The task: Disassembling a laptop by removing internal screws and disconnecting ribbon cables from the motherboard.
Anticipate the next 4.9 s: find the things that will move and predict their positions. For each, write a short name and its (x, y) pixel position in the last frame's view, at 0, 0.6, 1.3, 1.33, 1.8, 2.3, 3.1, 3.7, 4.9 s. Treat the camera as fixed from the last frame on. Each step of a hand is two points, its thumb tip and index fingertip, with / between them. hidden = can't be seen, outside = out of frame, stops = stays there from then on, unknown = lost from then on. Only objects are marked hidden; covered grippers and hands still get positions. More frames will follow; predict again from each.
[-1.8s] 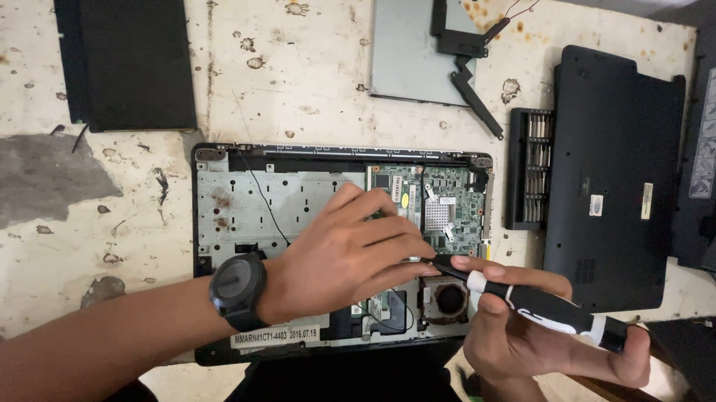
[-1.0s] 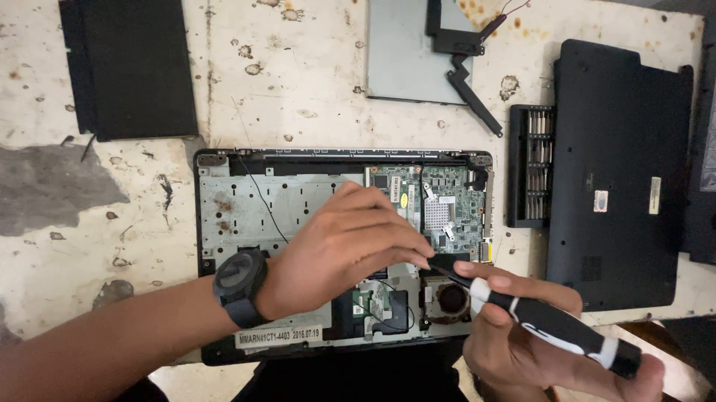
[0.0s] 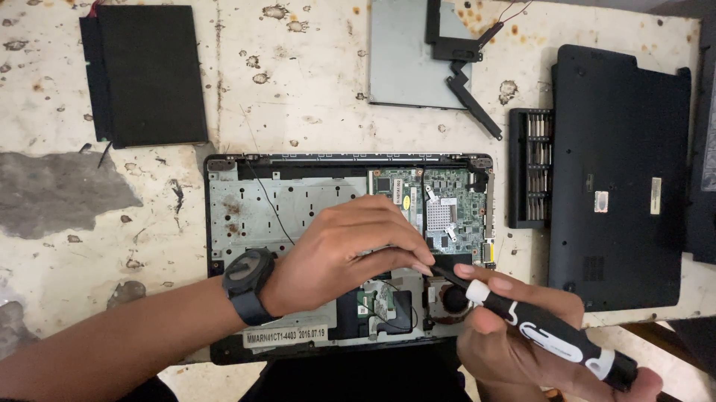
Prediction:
black and white screwdriver: (530, 319) (564, 288) (526, 254) (526, 254) (512, 241) (502, 248) (508, 254) (510, 249) (514, 249)
left hand: (421, 262)/(431, 257) (433, 290)/(453, 247) (428, 298)/(453, 221) stops
right hand: (485, 315)/(539, 313) (533, 277)/(648, 317) (501, 246)/(576, 269) (499, 246)/(575, 268) (487, 262)/(552, 247) (474, 258)/(545, 250) (470, 254)/(553, 256) (484, 262)/(542, 247) (475, 249)/(554, 258)

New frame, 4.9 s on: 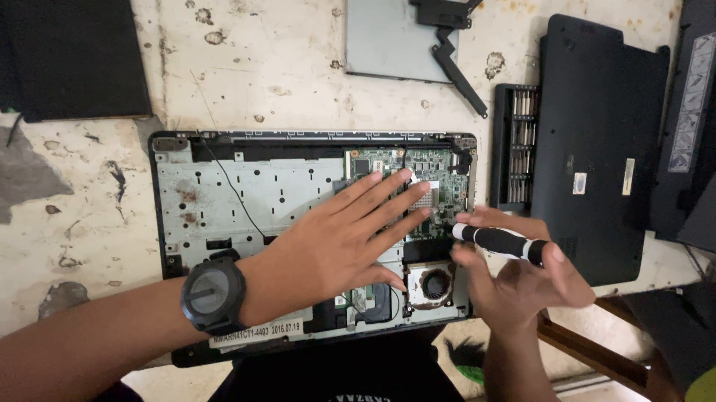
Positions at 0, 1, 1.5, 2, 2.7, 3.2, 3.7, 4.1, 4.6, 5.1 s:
black and white screwdriver: (499, 241) (500, 240) (480, 242) (483, 242) (545, 122) outside outside outside (481, 155) (450, 159)
left hand: (404, 287)/(430, 207) (405, 287)/(432, 206) (404, 285)/(430, 204) (403, 287)/(429, 205) (396, 290)/(420, 209) (394, 292)/(414, 213) (393, 289)/(416, 211) (395, 288)/(416, 211) (402, 281)/(419, 199) (401, 278)/(417, 199)
right hand: (457, 239)/(545, 255) (453, 234)/(550, 250) (492, 243)/(480, 238) (471, 238)/(509, 247) (506, 148)/(516, 122) outside outside outside (449, 161)/(538, 142) (430, 161)/(494, 139)

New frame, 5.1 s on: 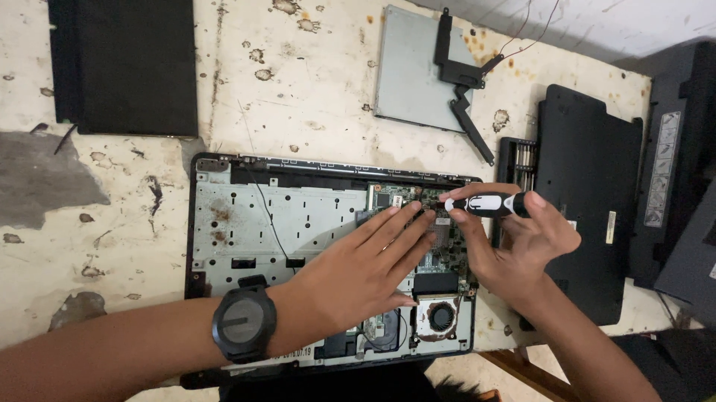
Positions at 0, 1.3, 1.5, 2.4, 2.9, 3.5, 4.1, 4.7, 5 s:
black and white screwdriver: (483, 204) (485, 157) (484, 157) (467, 208) (475, 209) (478, 227) (491, 212) (487, 217) (485, 221)
right hand: (458, 203)/(532, 194) (462, 166)/(518, 122) (458, 166)/(517, 122) (441, 216)/(518, 203) (456, 213)/(525, 196) (468, 228)/(511, 215) (464, 219)/(541, 203) (470, 225)/(536, 205) (476, 228)/(536, 209)

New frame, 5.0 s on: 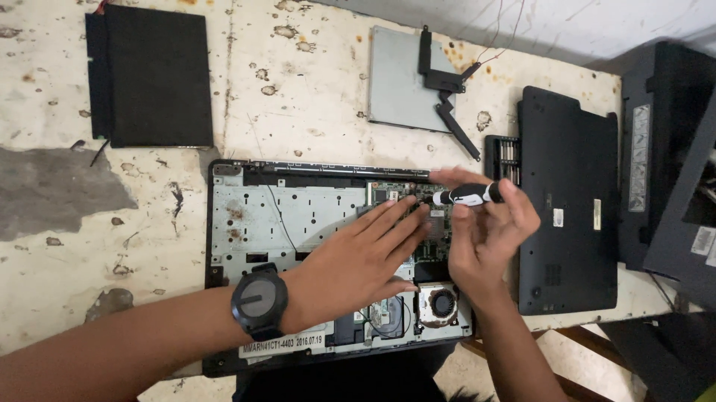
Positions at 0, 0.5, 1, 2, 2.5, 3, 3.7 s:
right hand: (459, 205)/(504, 179) (457, 199)/(506, 179) (457, 208)/(505, 187) (447, 199)/(504, 185) (449, 195)/(495, 172) (452, 192)/(492, 163) (461, 200)/(490, 170)

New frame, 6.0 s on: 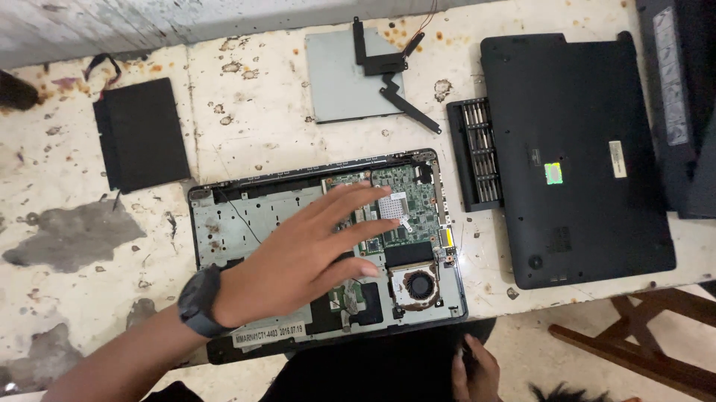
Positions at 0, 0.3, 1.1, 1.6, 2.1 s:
black and white screwdriver: (469, 360) (457, 330) (464, 381) (444, 333) (414, 253)
left hand: (372, 267)/(397, 224) (314, 252)/(330, 221) (327, 285)/(334, 288) (382, 316)/(382, 296) (351, 259)/(353, 241)
right hand: (458, 359)/(470, 338) (446, 323)/(452, 310) (462, 400)/(437, 383) (410, 312)/(400, 295) (386, 258)/(382, 251)

